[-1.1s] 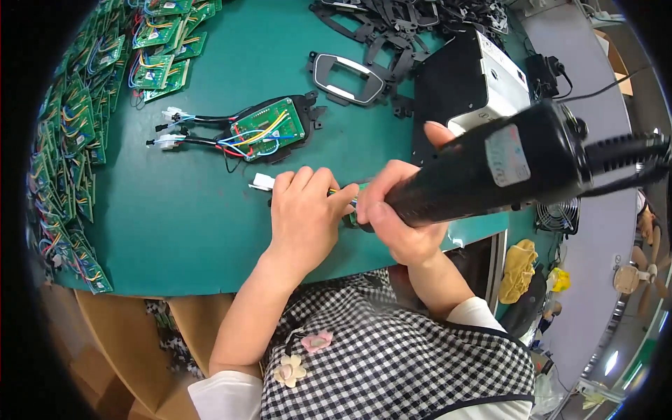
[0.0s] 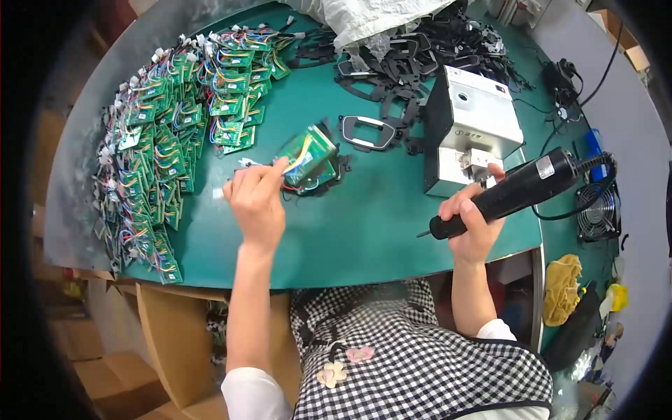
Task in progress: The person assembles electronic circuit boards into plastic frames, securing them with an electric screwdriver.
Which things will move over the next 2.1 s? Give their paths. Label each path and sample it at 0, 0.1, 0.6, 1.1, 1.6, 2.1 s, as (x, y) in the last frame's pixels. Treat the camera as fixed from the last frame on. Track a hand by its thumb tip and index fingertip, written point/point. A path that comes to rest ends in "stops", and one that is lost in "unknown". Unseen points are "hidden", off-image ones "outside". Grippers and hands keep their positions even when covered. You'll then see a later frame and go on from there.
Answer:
black electric screwdriver: (506, 195) (502, 195) (492, 193) (496, 198) (503, 202) (511, 217)
green wired circuit board in black frame: (308, 153) (308, 161) (301, 179) (323, 161) (339, 176) (339, 176)
black plastic frame with silver rim: (368, 132) (368, 132) (368, 132) (368, 132) (354, 97) (360, 238)
left hand: (286, 183)/(294, 165) (281, 182)/(286, 165) (302, 209)/(296, 147) (318, 193)/(318, 131) (364, 107)/(356, 108) (238, 163)/(235, 147)
right hand: (465, 202)/(488, 165) (457, 203)/(480, 168) (453, 201)/(470, 172) (457, 204)/(474, 177) (458, 211)/(477, 182) (465, 217)/(492, 187)

